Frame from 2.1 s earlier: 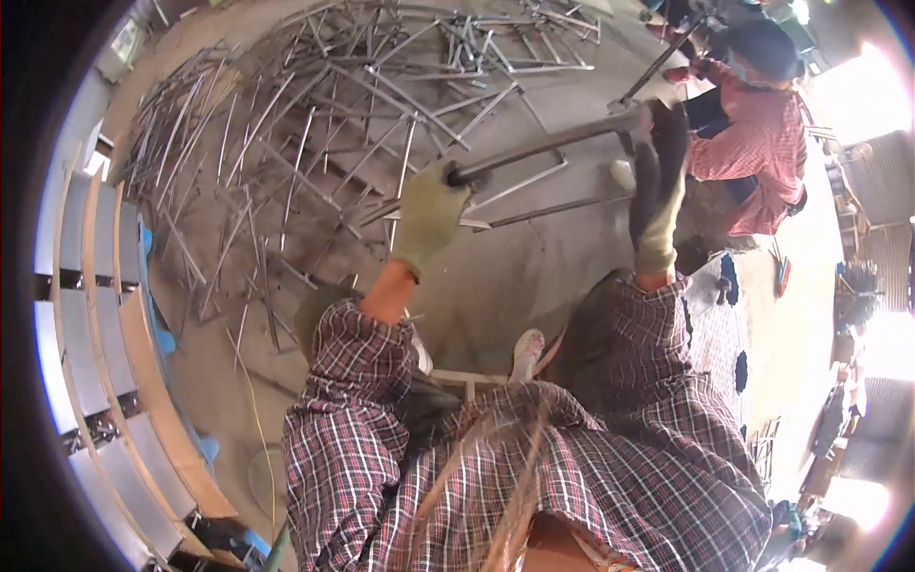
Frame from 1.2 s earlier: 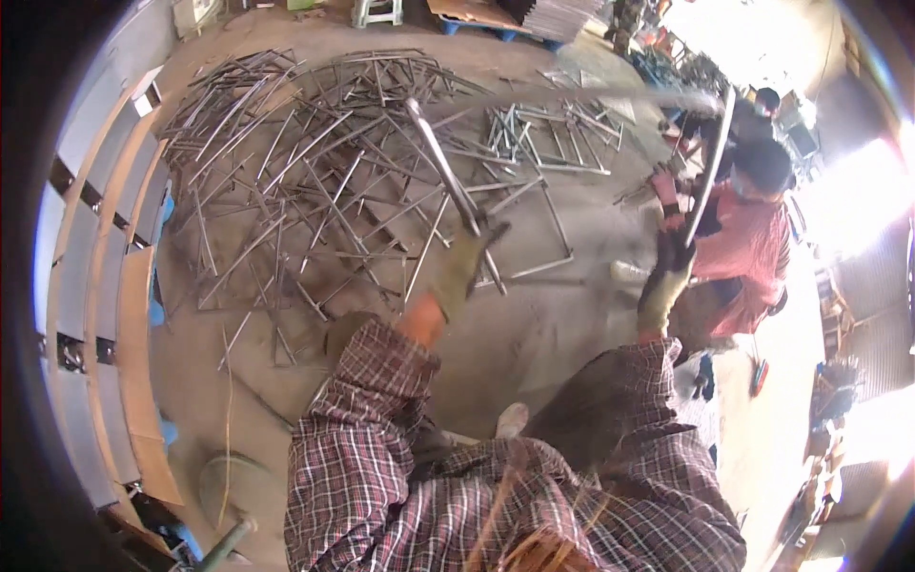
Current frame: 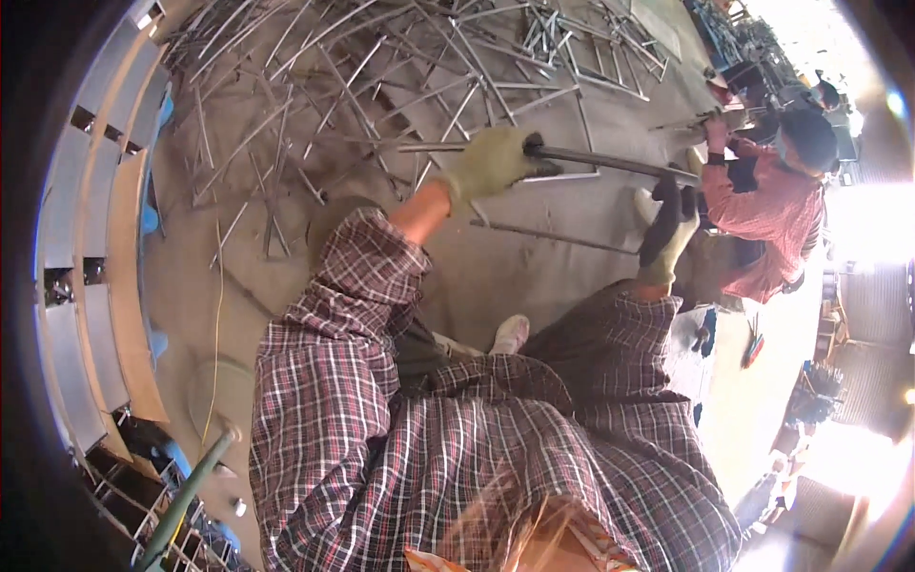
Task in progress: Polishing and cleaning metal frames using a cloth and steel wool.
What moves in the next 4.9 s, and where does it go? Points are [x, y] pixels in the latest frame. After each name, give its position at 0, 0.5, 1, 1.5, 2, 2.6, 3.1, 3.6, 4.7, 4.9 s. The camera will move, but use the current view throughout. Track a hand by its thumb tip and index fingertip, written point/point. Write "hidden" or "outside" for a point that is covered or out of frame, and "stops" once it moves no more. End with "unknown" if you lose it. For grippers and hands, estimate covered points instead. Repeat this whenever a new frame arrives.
rectangular metal tube frame: [586, 183] [566, 194] [628, 121] [655, 120] [596, 134] [592, 189] [547, 226] [587, 129] [587, 150] [578, 141]
left hand: [553, 169]/[533, 154] [528, 143]/[526, 105] [517, 106]/[496, 106] [512, 111]/[511, 115] [510, 119]/[496, 107] [526, 174]/[526, 160] [488, 208]/[483, 196] [473, 119]/[481, 127] [515, 112]/[497, 119] [508, 115]/[482, 116]
right hand: [651, 187]/[661, 173] [654, 187]/[656, 171] [752, 234]/[755, 220] [738, 197]/[745, 179] [662, 202]/[674, 195] [603, 227]/[602, 216] [579, 234]/[580, 229] [682, 195]/[699, 184] [595, 386]/[596, 378] [534, 381]/[537, 376]

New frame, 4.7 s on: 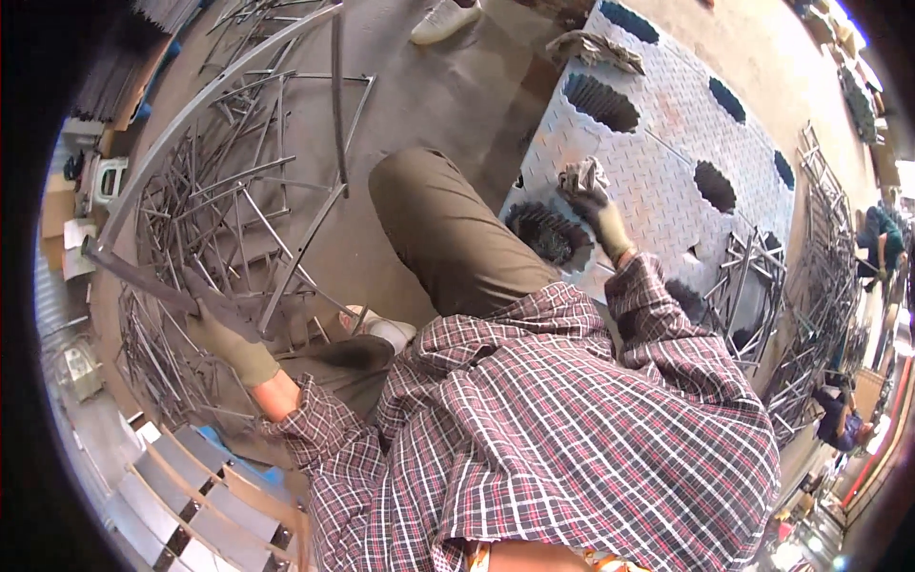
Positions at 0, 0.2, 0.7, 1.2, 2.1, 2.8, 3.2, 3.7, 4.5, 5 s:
rectangular metal tube frame: [250, 179] [245, 183] [280, 171] [239, 190] [227, 133] [306, 190] [305, 160] [313, 168] [318, 173] [318, 175]
steel wool ball: [540, 236] [540, 236] [530, 231] [333, 54] [300, 38] [358, 117] [372, 121] [373, 121] [363, 124] [364, 123]
left hand: [193, 281]/[207, 278] [198, 282]/[206, 287] [221, 275]/[228, 281] [214, 305]/[224, 298] [186, 357]/[174, 357] [240, 275]/[223, 267] [252, 267]/[242, 263] [270, 271]/[259, 262] [281, 275]/[270, 265] [282, 274]/[272, 267]
right hand: [579, 203]/[573, 194] [544, 252]/[544, 244] [538, 245]/[548, 227] [397, 54]/[391, 14] [325, 13]/outside [384, 84]/[379, 80] [392, 87]/[388, 81] stops

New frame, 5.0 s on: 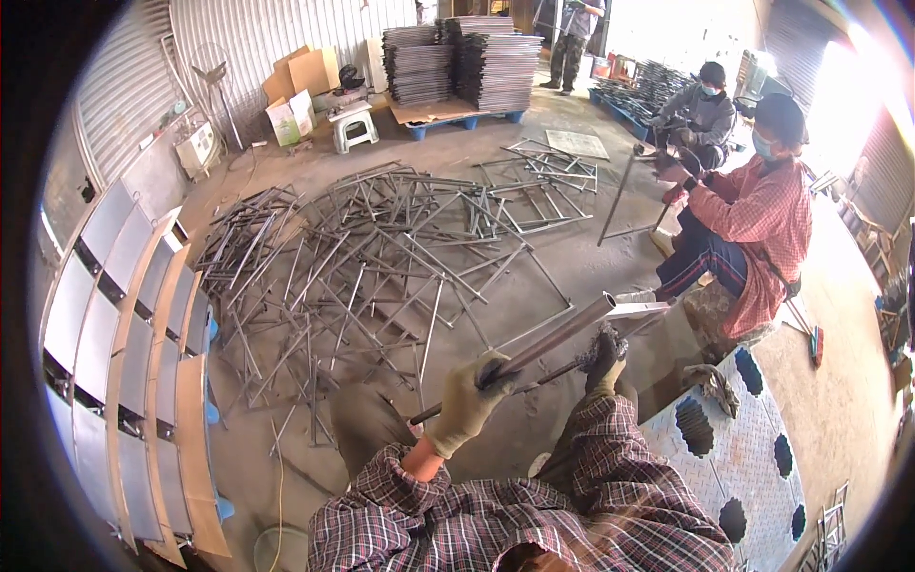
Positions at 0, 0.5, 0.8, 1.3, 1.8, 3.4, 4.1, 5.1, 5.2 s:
rectangular metal tube frame: [550, 347] [550, 349] [549, 349] [546, 356] [536, 352] [496, 348] [491, 318] [494, 268] [493, 272]
steel wool ball: [602, 349] [602, 349] [600, 349] [602, 352] [596, 349] [536, 305] [546, 302] [625, 280] [624, 287]
left hand: [512, 379]/[510, 369] [509, 381]/[512, 369] [513, 379]/[509, 371] [508, 380]/[504, 371] [468, 366]/[465, 360] [450, 348]/[442, 331] [443, 337]/[441, 336] [414, 332]/[425, 314] [386, 316]/[400, 302]
right hand: [608, 333]/[605, 332] [607, 334]/[608, 328] [608, 333]/[608, 328] [605, 336]/[606, 332] [596, 337]/[600, 333] [523, 321]/[522, 294] [549, 293]/[552, 258] [620, 266]/[619, 246] [617, 271]/[614, 256]

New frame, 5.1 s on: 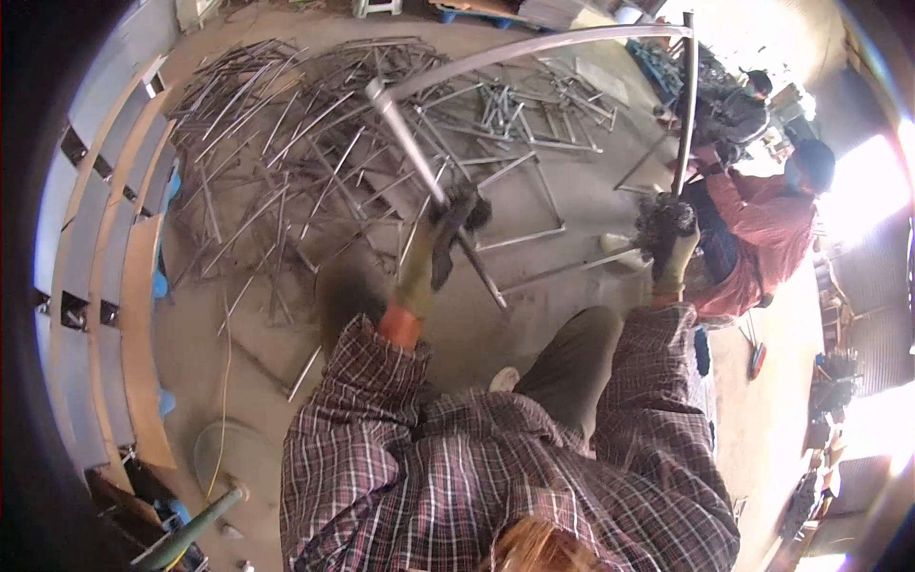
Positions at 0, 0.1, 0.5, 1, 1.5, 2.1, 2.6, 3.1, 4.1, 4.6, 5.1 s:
rectangular metal tube frame: [550, 164] [549, 168] [577, 222] [663, 294] [658, 307] [659, 296] [641, 297] [632, 293] [633, 286] [624, 277] [642, 279]
steel wool ball: [661, 225] [651, 229] [717, 239] [775, 269] [705, 246] [702, 252] [691, 244] [738, 252] [730, 245] [744, 246] [775, 252]
left hand: [450, 206]/[461, 190] [436, 179]/[449, 169] [494, 189]/[502, 210] [611, 257]/[603, 280] [602, 277]/[599, 296] [587, 294]/[577, 287] [567, 285]/[566, 303] [542, 296]/[551, 300] [510, 271]/[530, 283] [513, 258]/[519, 288] [531, 270]/[527, 298]
right hand: [661, 210]/[664, 192] [651, 213]/[650, 198] [726, 231]/[731, 193] [799, 281]/[801, 223] [699, 260]/[737, 191] [694, 259]/[707, 218] [686, 248]/[700, 212] [730, 244]/[743, 215] [720, 247]/[722, 226] [735, 245]/[747, 213] [790, 250]/[788, 227]

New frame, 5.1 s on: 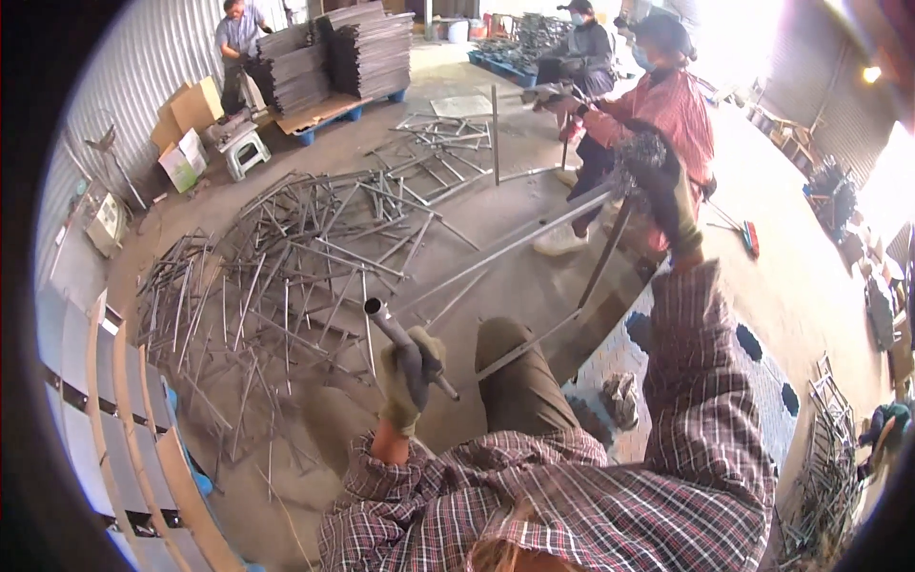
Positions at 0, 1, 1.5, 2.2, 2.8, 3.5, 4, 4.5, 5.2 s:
rectangular metal tube frame: [500, 293] [509, 290] [500, 288] [496, 290] [489, 290] [478, 288] [473, 293] [476, 293] [485, 297]
steel wool ball: [638, 160] [639, 166] [630, 160] [633, 160] [629, 155] [580, 151] [572, 160] [612, 134] [574, 188]
left hand: [403, 346]/[427, 364] [417, 345]/[439, 360] [405, 343]/[429, 357] [403, 347]/[429, 358] [397, 348]/[427, 357] [458, 249]/[420, 209] [482, 235]/[456, 230] [452, 237]/[431, 223] [471, 235]/[439, 232]
right hand: [649, 146]/[635, 126] [660, 160]/[653, 144] [637, 151]/[618, 133] [639, 151]/[625, 135] [641, 147]/[627, 129] [588, 139]/[592, 119] [551, 133]/[551, 132] [610, 122]/[595, 105] [565, 211]/[590, 186]

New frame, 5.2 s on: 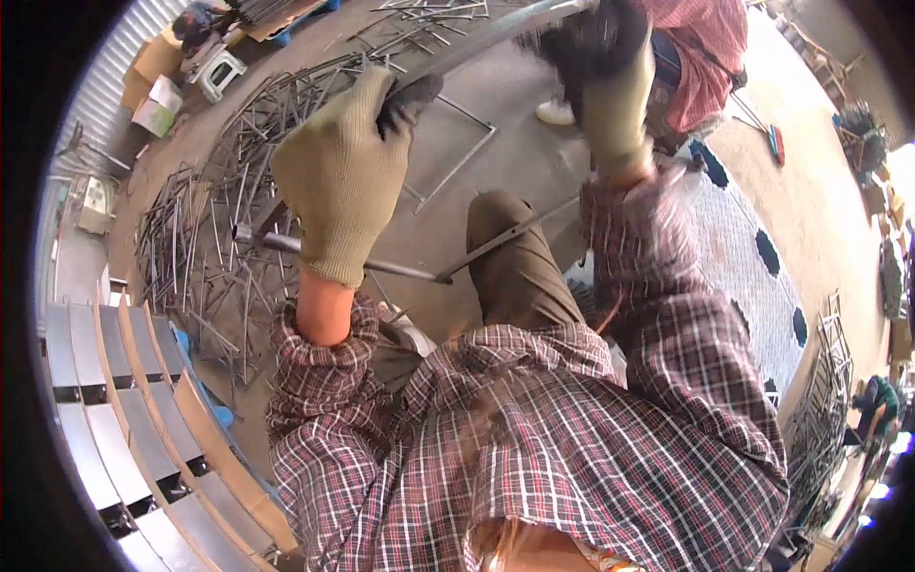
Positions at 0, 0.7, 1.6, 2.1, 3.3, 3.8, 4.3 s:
rectangular metal tube frame: [457, 172] [455, 168] [436, 176] [437, 171] [428, 137] [401, 206] [414, 204]
steel wool ball: [575, 40] [574, 179] [570, 182] [574, 191] outside [451, 1] [513, 7]
left hand: [424, 94]/[383, 97] [411, 86]/[383, 72] [359, 110]/[335, 96] [336, 127]/[316, 107] [333, 251]/[343, 234] [352, 187]/[344, 145] [383, 162]/[361, 134]
right hand: [565, 68]/[596, 39] [562, 165]/[578, 148] [549, 167]/[561, 127] [562, 181]/[571, 149] outside outside outside

